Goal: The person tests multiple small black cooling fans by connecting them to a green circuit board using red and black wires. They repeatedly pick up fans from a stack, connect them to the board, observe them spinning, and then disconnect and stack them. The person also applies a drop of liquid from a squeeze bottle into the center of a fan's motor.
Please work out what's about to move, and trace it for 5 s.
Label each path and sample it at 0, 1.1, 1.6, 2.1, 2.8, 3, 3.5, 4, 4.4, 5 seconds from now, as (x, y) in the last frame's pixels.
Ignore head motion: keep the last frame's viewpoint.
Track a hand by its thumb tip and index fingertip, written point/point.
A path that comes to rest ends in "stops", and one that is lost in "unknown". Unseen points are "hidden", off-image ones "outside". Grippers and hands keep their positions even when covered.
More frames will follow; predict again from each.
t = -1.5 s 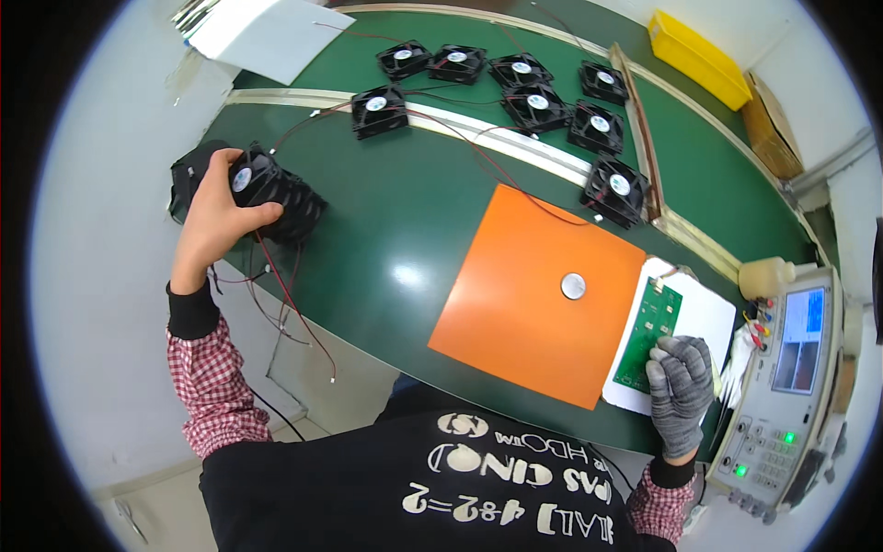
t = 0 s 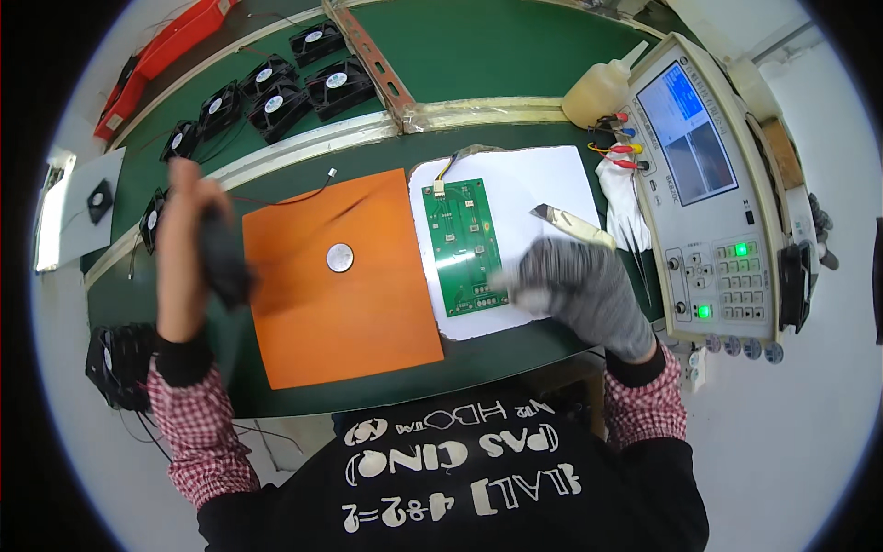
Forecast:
small black cooling fan: (225, 257) (287, 436) (491, 42) outside stops
small black cooling fan: (339, 86) (339, 86) (339, 86) (474, 325) (354, 271) (365, 272) (313, 390) (444, 72) outside outside
small black cooling fan: (279, 109) (279, 109) (279, 109) (279, 109) (279, 109) (279, 109) (279, 109) (298, 158) (320, 205) (353, 269)
left hand: (187, 170)/(219, 208) (339, 405)/(309, 360) (437, 142)/outside (424, 363)/(473, 347) (322, 271)/(317, 210) (382, 332)/(359, 216) (320, 422)/(300, 348) (407, 158)/(370, 22) (439, 279)/(487, 240) (324, 290)/(358, 275)
right hand: (516, 311)/(502, 293) (480, 241)/(467, 229) (490, 231)/(486, 222) (466, 288)/(435, 239) (484, 236)/(484, 222) (486, 238)/(485, 224) (479, 245)/(482, 228) (490, 228)/(494, 217) (493, 221)/(510, 140) (485, 232)/(480, 217)

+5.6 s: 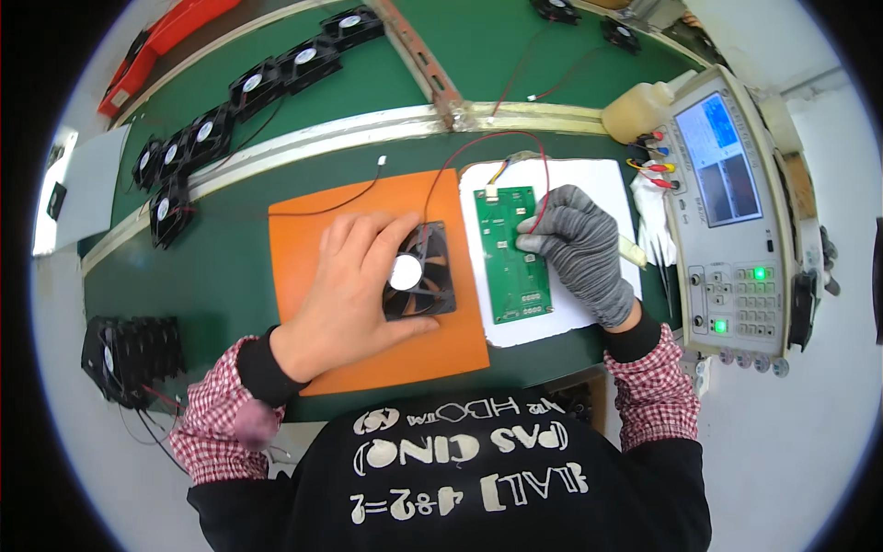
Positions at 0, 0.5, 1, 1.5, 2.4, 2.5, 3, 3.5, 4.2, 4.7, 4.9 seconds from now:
small black cooling fan: (414, 272) (280, 505) (502, 18) (582, 10) stops
small black cooling fan: (308, 62) (308, 62) (393, 194) (512, 370) (380, 260) (408, 285) (421, 290) (542, 39) (585, 10) stops
small black cooling fan: (255, 87) (255, 87) (255, 87) (255, 87) (255, 87) (255, 87) (255, 87) (255, 87) (111, 135) (419, 282) (414, 279)
left hand: (417, 323)/(418, 215) (334, 442)/(341, 394) (400, 51)/outside (458, 399)/(502, 394) (352, 284)/(397, 264) (377, 297)/(423, 279) (407, 348)/(395, 258) (447, 93)/outside (181, 105)/(142, 74) (426, 324)/(414, 227) (424, 325)/(423, 219)
right hand: (524, 246)/(529, 230) (513, 251)/(523, 238) (541, 227)/(555, 210) (517, 309)/(496, 281) (526, 240)/(528, 227) (522, 239)/(525, 227) (519, 247)/(516, 236) (543, 234)/(544, 222) (530, 396)/(519, 377) (522, 241)/(511, 217) (520, 244)/(506, 222)

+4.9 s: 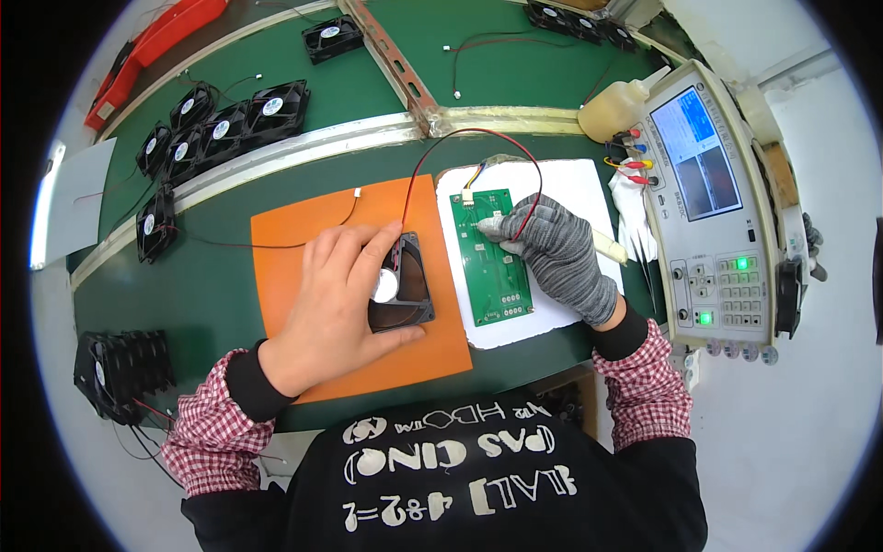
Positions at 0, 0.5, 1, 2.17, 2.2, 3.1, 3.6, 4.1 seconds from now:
small black cooling fan: (393, 283) (449, 374) (577, 18) stops
small black cooling fan: (277, 109) (277, 109) (401, 115) (421, 307) (431, 320) (416, 319) (470, 479) (479, 41)
small black cooling fan: (225, 131) (225, 131) (225, 131) (225, 131) (225, 131) (225, 131) (225, 131) (344, 88)
left hand: (406, 330)/(402, 223) (444, 390)/(429, 274) (370, 174)/(371, 164) (390, 334)/(395, 284) (386, 348)/(392, 316) (393, 366)/(379, 289) (327, 435)/(252, 434) (352, 122)/(354, 41)
right hand: (500, 246)/(485, 224) (503, 244)/(502, 232) (525, 241)/(537, 194) (499, 248)/(507, 234) (499, 248)/(508, 234) (495, 253)/(503, 238) (492, 254)/(503, 241) (503, 232)/(513, 216)

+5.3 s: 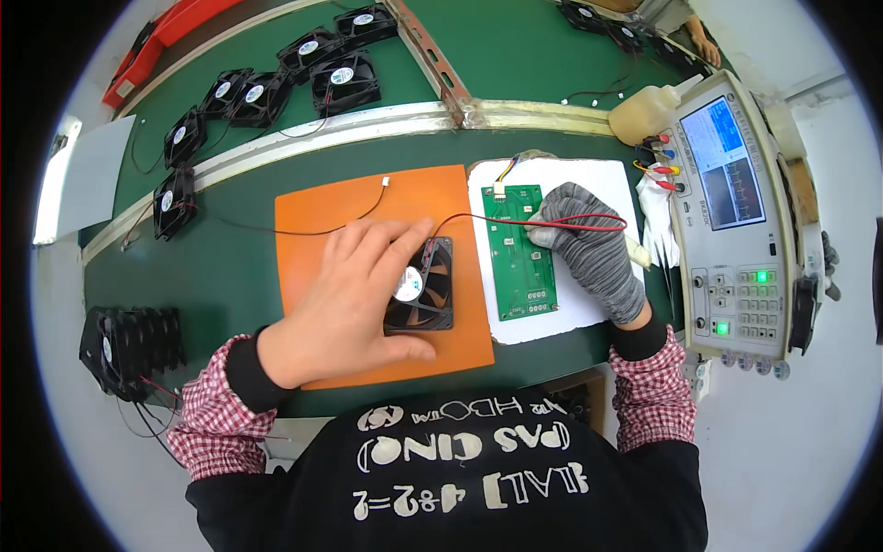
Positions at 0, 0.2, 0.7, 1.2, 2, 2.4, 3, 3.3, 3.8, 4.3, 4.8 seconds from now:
small black cooling fan: (414, 284) (443, 290) (302, 513) (517, 44) (636, 16) stops
small black cooling fan: (345, 83) (345, 83) (345, 83) (391, 71) (404, 274) (423, 271) (303, 458) (472, 107) (569, 7) stops
small black cooling fan: (309, 51) (309, 51) (309, 51) (309, 51) (309, 51) (309, 51) (309, 51) (397, 95) (529, 187) (361, 214) (432, 261)
left hand: (421, 336)/(426, 226) (418, 328)/(433, 265) (273, 497)/(375, 465) (395, 100)/(394, 28) (373, 238)/(384, 212) (435, 325)/(432, 212) (257, 380)/(266, 331) (421, 145)/(389, 12) (436, 232)/(434, 227) (330, 273)/(337, 266) (436, 321)/(426, 202)
right hand: (533, 239)/(536, 226) (529, 244)/(528, 231) (522, 245)/(526, 232) (541, 228)/(549, 205) (538, 249)/(529, 224) (530, 243)/(515, 224) (524, 244)/(526, 232) (538, 239)/(540, 228) (547, 249)/(565, 194) (560, 235)/(553, 228) (518, 250)/(540, 231)

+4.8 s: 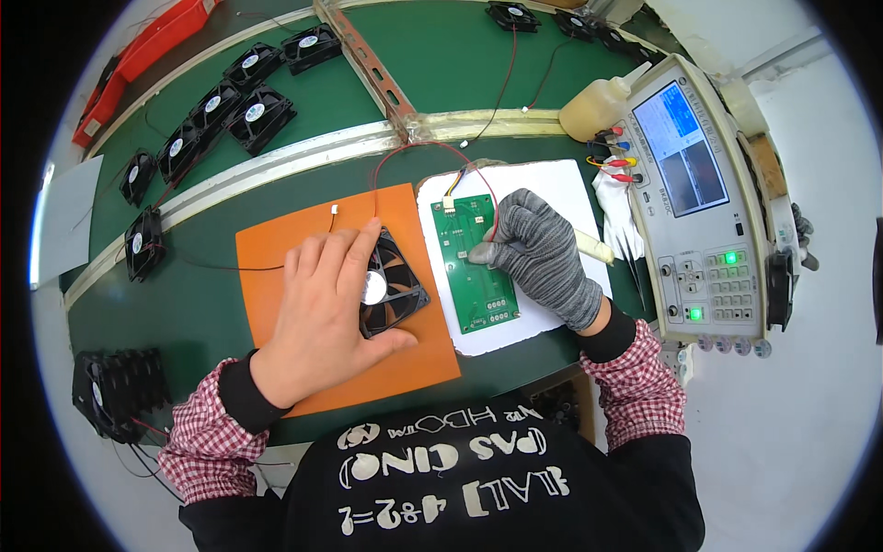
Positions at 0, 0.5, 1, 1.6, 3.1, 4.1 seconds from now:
small black cooling fan: (384, 283) (350, 394) (227, 542) (457, 52) (585, 38) (585, 38)
small black cooling fan: (259, 117) (259, 117) (259, 117) (310, 96) (313, 454) (469, 58)
left hand: (400, 338)/(376, 224) (360, 410)/(296, 360) (273, 493)/(279, 424) (336, 110)/(302, 50) (340, 420)/(302, 401) (361, 32)/outside
right hand: (475, 261)/(496, 240) (473, 262)/(492, 241) (473, 262)/(490, 241) (496, 237)/(510, 217) (480, 260)/(482, 245) (477, 251)/(484, 232)

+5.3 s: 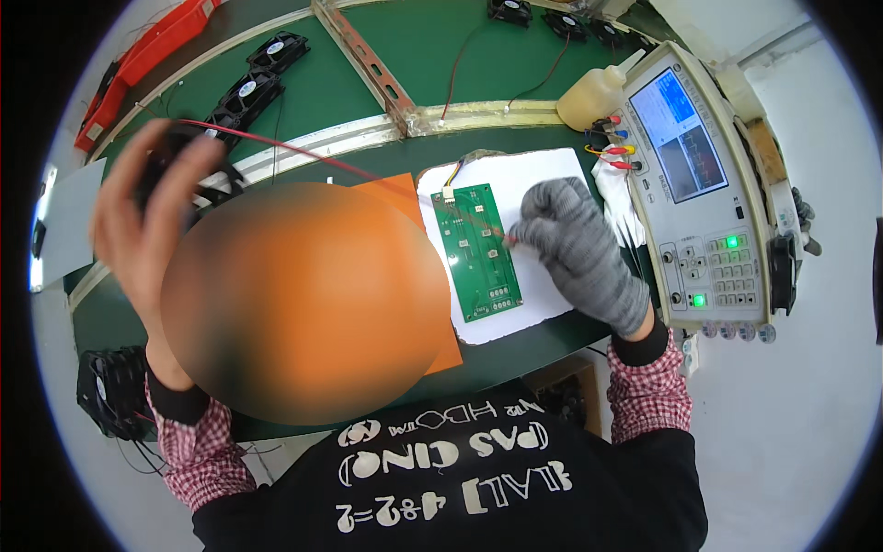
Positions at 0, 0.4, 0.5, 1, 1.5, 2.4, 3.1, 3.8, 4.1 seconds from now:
small black cooling fan: (186, 172) (370, 289) (370, 288) (374, 311) (303, 414) (560, 71) stops
small black cooling fan: (782, 272) (782, 272) (782, 272) (782, 272) (782, 272) (790, 270) (806, 387) (364, 334) (363, 334)
left hand: (229, 231)/(229, 164) (383, 345)/(374, 234) (385, 347)/(373, 230) (367, 347)/(350, 285) (320, 327)/(263, 233) (376, 257)/(388, 220) (477, 389)/(500, 320) (346, 276)/(358, 299) (346, 279)/(352, 305)
right hand: (521, 241)/(515, 231) (486, 239)/(484, 222) (489, 240)/(483, 226) (491, 241)/(481, 237) (491, 241)/(483, 232) (769, 294)/(792, 282) (787, 401)/(800, 409) (414, 341)/(399, 295) (416, 329)/(404, 304)

